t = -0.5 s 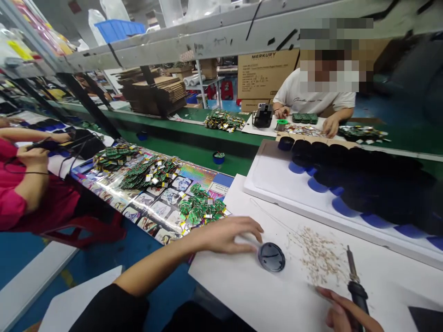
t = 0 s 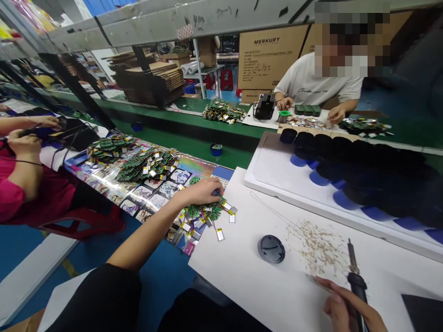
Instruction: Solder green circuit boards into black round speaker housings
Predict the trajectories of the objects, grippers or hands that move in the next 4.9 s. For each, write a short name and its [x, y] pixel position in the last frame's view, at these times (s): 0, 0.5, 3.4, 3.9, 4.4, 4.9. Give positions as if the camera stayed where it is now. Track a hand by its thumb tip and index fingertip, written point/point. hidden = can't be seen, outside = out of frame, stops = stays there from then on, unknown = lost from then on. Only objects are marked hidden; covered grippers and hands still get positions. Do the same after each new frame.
black soldering iron: hidden [383, 293] hidden hidden hidden [347, 272]
green circuit board with battery: hidden [256, 194] hidden hidden hidden [311, 253]
left hand: [221, 199]/[221, 197] [260, 194]/[253, 184] unknown

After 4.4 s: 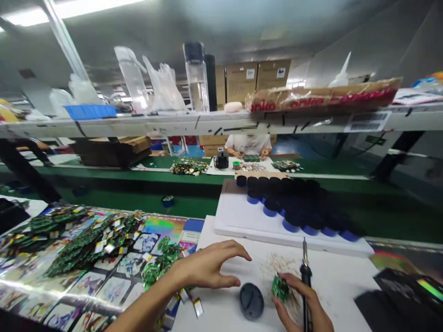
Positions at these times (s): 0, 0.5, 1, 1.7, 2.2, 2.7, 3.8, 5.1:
black soldering iron: hidden [307, 297] [296, 295] [284, 298] [280, 297] [287, 288] [283, 289] [284, 302]
black and blue round speaker housing: [251, 301] [251, 297] [250, 289] [255, 292] [259, 287] [259, 286] [258, 285] [262, 290]
green circuit board with battery: hidden [280, 289] [272, 290] [261, 299] [261, 295] [259, 293] [257, 295] [261, 300]
left hand: [239, 291]/[251, 261] [257, 326]/[267, 283] [253, 308]/[259, 280] [255, 280]/[253, 278] [258, 285]/[253, 287] [256, 287]/[255, 290] [259, 289]/[259, 290] [257, 299]/[258, 302]

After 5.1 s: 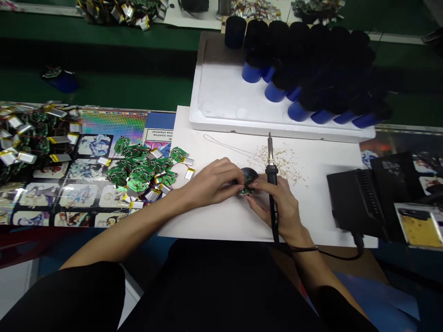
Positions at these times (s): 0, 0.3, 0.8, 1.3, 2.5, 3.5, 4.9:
black soldering iron: [273, 187] [285, 190] [329, 196] [320, 204] [315, 204] [281, 187] [275, 186]
right hand: [249, 194]/[251, 183] [266, 198]/[263, 186] [317, 192]/[316, 184] [297, 200]/[295, 193] [290, 198]/[286, 193] [253, 196]/[260, 184] [254, 194]/[254, 183]

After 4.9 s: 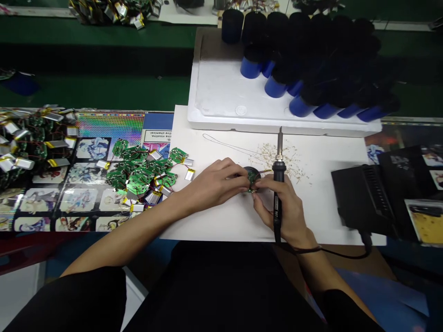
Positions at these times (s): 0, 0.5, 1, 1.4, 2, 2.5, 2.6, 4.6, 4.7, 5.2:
black soldering iron: [278, 185] [326, 208] [322, 242] [319, 240] [325, 238] [326, 199] [320, 197] hidden hidden hidden
black and blue round speaker housing: [252, 178] [252, 178] [251, 178] [251, 178] [251, 178] [250, 178] [251, 178] [105, 25] [116, 16] [104, 62]
green circuit board with battery: [253, 183] [253, 182] [252, 181] [253, 181] [252, 182] [254, 181] [255, 181] hidden hidden [103, 53]
left hand: [246, 188]/[247, 187] [244, 185]/[247, 187] [245, 186]/[247, 187] [245, 186]/[246, 187] [245, 186]/[247, 187] [244, 186]/[247, 187] [244, 186]/[248, 187] [150, 67]/[129, 58] [154, 53]/[139, 44] [239, 24]/[232, 22]
right hand: [256, 193]/[256, 183] [331, 215]/[327, 195] [298, 222]/[296, 216] [291, 219]/[290, 215] [301, 220]/[302, 216] [312, 185]/[319, 182] [308, 185]/[311, 181] unknown

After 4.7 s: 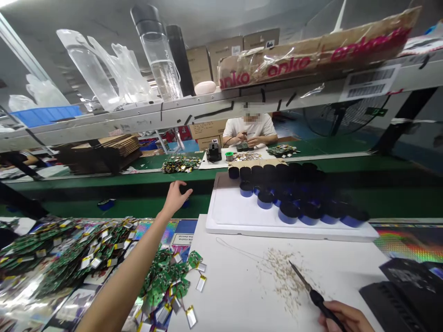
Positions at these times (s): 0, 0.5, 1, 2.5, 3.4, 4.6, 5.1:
black soldering iron: hidden hidden [333, 316] [272, 289] [309, 293] [272, 307] [277, 297]
black and blue round speaker housing: [184, 192] [170, 213] stops
black and blue round speaker housing: [233, 172] [232, 173] [223, 274] [229, 304] [246, 292] [245, 288] [245, 288]
green circuit board with battery: hidden hidden hidden [241, 273] [277, 280] [248, 299] [247, 298]
left hand: [195, 190]/[188, 187] [238, 173]/[235, 172] [227, 296]/[216, 280] [246, 281]/[235, 267] [257, 323]/[254, 274] [249, 288]/[249, 290] [249, 292]/[250, 296]

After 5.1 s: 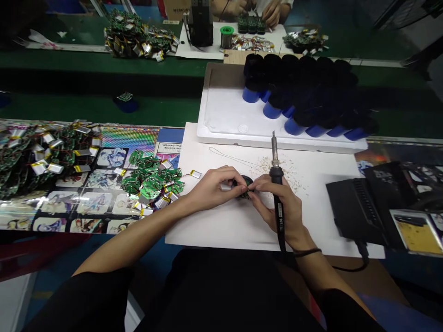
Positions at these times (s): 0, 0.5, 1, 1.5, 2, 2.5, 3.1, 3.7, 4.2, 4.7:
black soldering iron: [278, 191] [278, 189] [279, 191] [317, 201] [313, 213] [312, 213] [311, 213] [319, 211] [304, 203] [273, 192]
left hand: [248, 188]/[247, 190] [250, 194]/[249, 189] [243, 188]/[243, 190] [239, 190]/[239, 195] [238, 190]/[238, 194] [239, 190]/[239, 195] [238, 190]/[239, 194] [238, 190]/[239, 195] [239, 190]/[239, 195] [241, 192]/[240, 194]
right hand: [252, 194]/[257, 189] [255, 191]/[258, 186] [260, 193]/[260, 189] [298, 190]/[299, 180] [288, 205]/[290, 201] [282, 206]/[283, 202] [280, 205]/[283, 201] [298, 204]/[299, 200] [290, 198]/[284, 182] [246, 199]/[252, 187]

